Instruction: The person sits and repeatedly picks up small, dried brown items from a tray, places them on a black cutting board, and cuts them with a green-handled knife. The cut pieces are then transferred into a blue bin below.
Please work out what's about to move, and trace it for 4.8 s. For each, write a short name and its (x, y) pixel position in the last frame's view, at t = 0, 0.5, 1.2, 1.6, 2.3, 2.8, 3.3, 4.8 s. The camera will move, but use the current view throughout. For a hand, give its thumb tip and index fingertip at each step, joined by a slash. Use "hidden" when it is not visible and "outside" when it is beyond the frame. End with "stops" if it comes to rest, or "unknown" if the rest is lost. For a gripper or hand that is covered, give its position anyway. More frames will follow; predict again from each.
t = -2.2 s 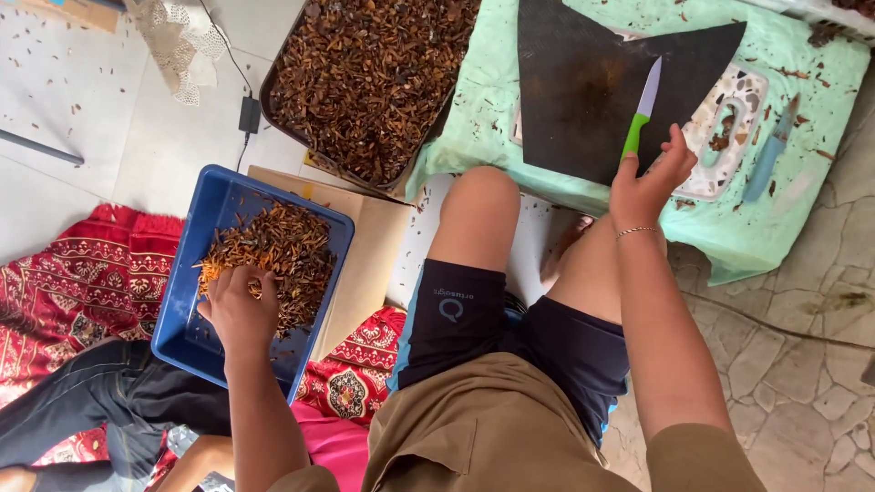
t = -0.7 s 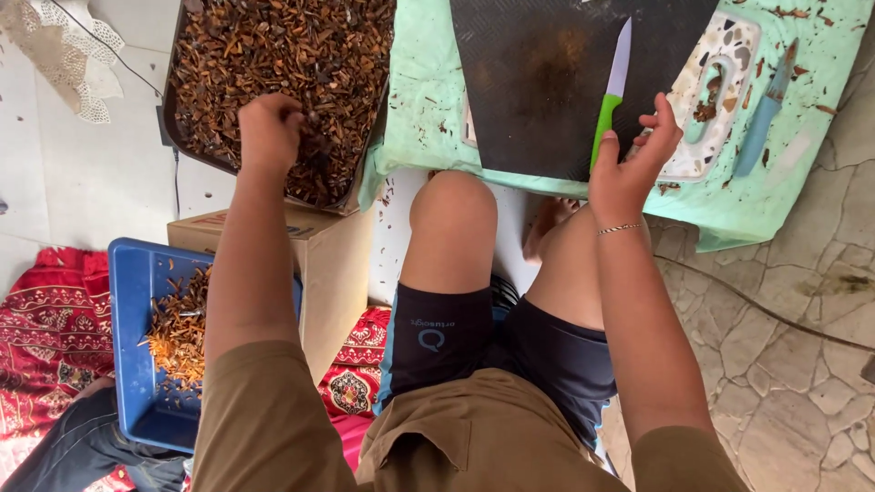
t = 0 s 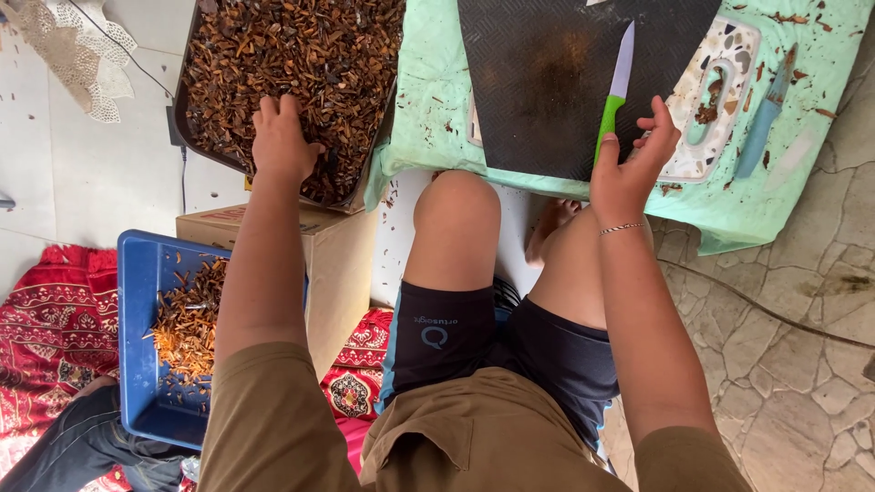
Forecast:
green-handled knife: (617, 96) (617, 96) (617, 96) (617, 96) (617, 96) (617, 96) (600, 108) (567, 147)
small dried brown piece: hidden hidden hidden hidden hidden (309, 97) (538, 114) (531, 114)
left hand: (322, 145)/(295, 116) (305, 140)/(298, 130) (312, 141)/(299, 131) (325, 146)/(313, 127) (269, 114)/(269, 105) (307, 97)/(309, 88) (528, 123)/(537, 120) (530, 125)/(526, 111)
right hand: (610, 137)/(654, 99) (610, 138)/(652, 97) (612, 137)/(651, 97) (610, 136)/(650, 97) (608, 136)/(648, 98) (595, 141)/(628, 107) (584, 157)/(600, 119) (568, 188)/(570, 141)

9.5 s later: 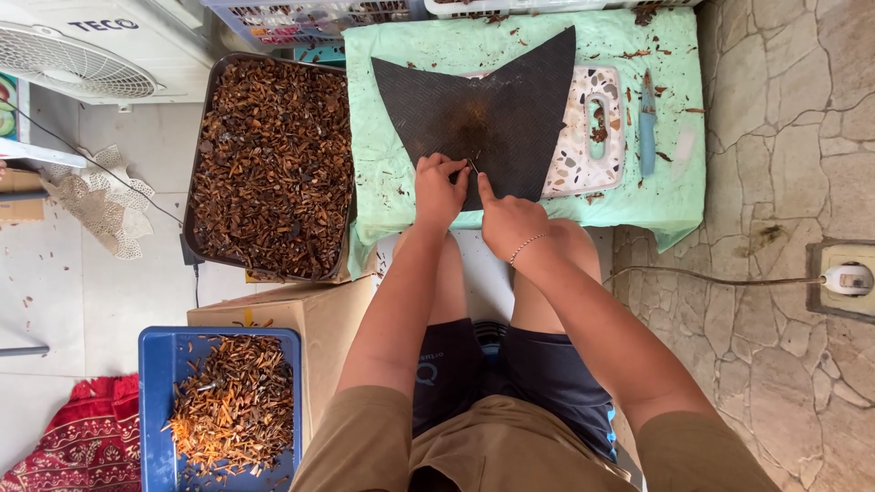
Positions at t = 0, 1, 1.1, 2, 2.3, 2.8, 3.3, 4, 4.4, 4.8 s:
green-handled knife: (477, 172) (478, 174) (479, 176) (490, 180) (520, 145) stops
left hand: (465, 169)/(466, 161) (466, 170)/(465, 166) (466, 171)/(465, 167) (462, 169)/(464, 166) (470, 167)/(468, 156) (477, 158)/(473, 149) (477, 158)/(472, 156) (440, 170)/(444, 165) (246, 331)/(248, 330) (212, 416)/(209, 412)
right hand: (495, 216)/(485, 180) (506, 218)/(488, 184) (509, 221)/(491, 186) (500, 207)/(492, 177) (519, 181)/(525, 143) (517, 174)/(525, 138) (509, 179)/(523, 140) (516, 178)/(533, 140) (525, 181)/(543, 146) (527, 180)/(544, 149)

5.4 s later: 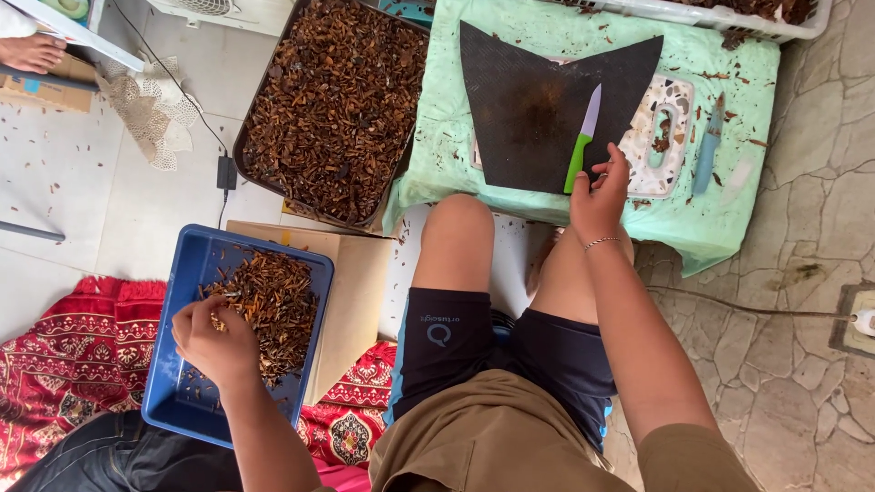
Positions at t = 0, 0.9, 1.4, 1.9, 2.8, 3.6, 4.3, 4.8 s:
green-handled knife: (585, 135) (585, 135) (585, 135) (585, 135) (585, 135) (584, 135) (554, 152) (551, 158)
small dried brown piece: hidden hidden hidden hidden (519, 141) (522, 150) (532, 157) (533, 153)
left hand: (219, 313)/(225, 305) (327, 158)/(331, 142) (339, 158)/(339, 147) (318, 154)/(313, 152) (518, 143)/(517, 140) (518, 153)/(521, 151) (532, 163)/(527, 161) (530, 157)/(528, 149)
right hand: (583, 175)/(610, 146) (587, 165)/(616, 135) (591, 162)/(617, 133) (589, 166)/(616, 138) (582, 171)/(603, 144) (567, 176)/(586, 141) (555, 186)/(564, 156) (555, 183)/(560, 149)

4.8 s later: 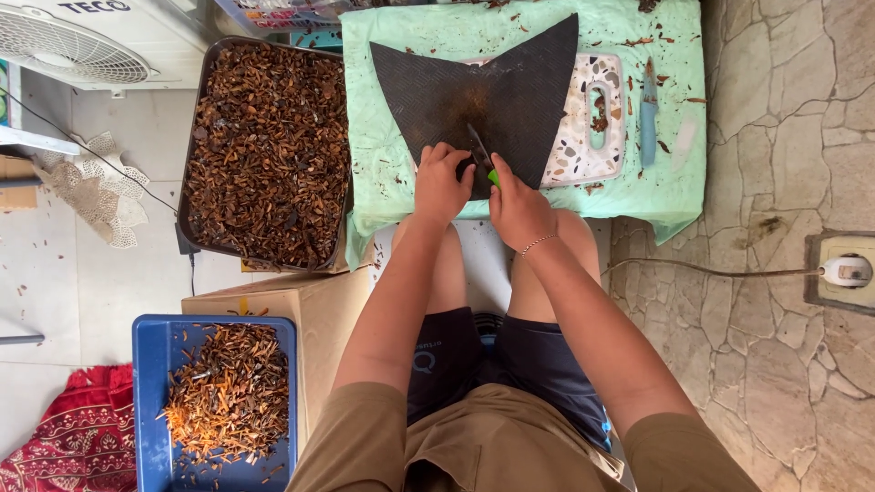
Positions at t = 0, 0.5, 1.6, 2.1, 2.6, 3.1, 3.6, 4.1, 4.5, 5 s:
green-handled knife: (488, 165) (484, 166) (481, 157) (477, 157) (478, 156) (481, 160) (487, 168) (491, 170) (496, 176) (528, 164)
right hand: (497, 190)/(494, 155) (494, 191)/(486, 161) (496, 195)/(486, 163) (497, 196)/(485, 162) (498, 201)/(484, 167) (503, 201)/(489, 171) (516, 209)/(495, 179) (522, 208)/(500, 179) (529, 215)/(507, 184) (538, 190)/(526, 156)

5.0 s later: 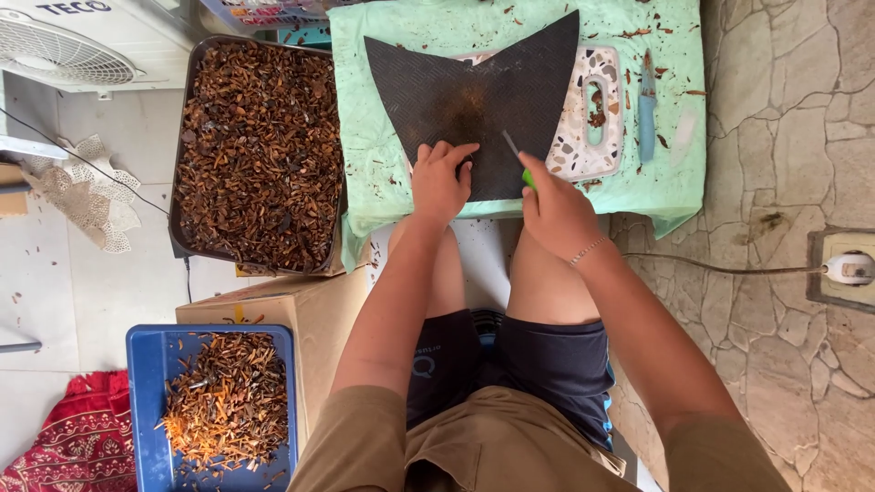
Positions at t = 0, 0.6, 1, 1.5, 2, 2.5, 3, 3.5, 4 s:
green-handled knife: (522, 165) (519, 129) stops
left hand: (467, 164)/(474, 152) (469, 163)/(466, 162) (427, 178)/(429, 174) (220, 357)/(219, 358) (234, 403)/(234, 400) (215, 314)/(212, 310) (234, 194)/(226, 182) (235, 159)/(210, 152) (302, 196)/(286, 169)
right hand: (533, 192)/(521, 157) (513, 165)/(522, 128) (516, 165)/(533, 128) (519, 167)/(534, 141) (522, 164)/(535, 137) (525, 161)/(536, 133) (534, 155)/(548, 124) (533, 150)/(546, 122) (535, 147)/(547, 119)

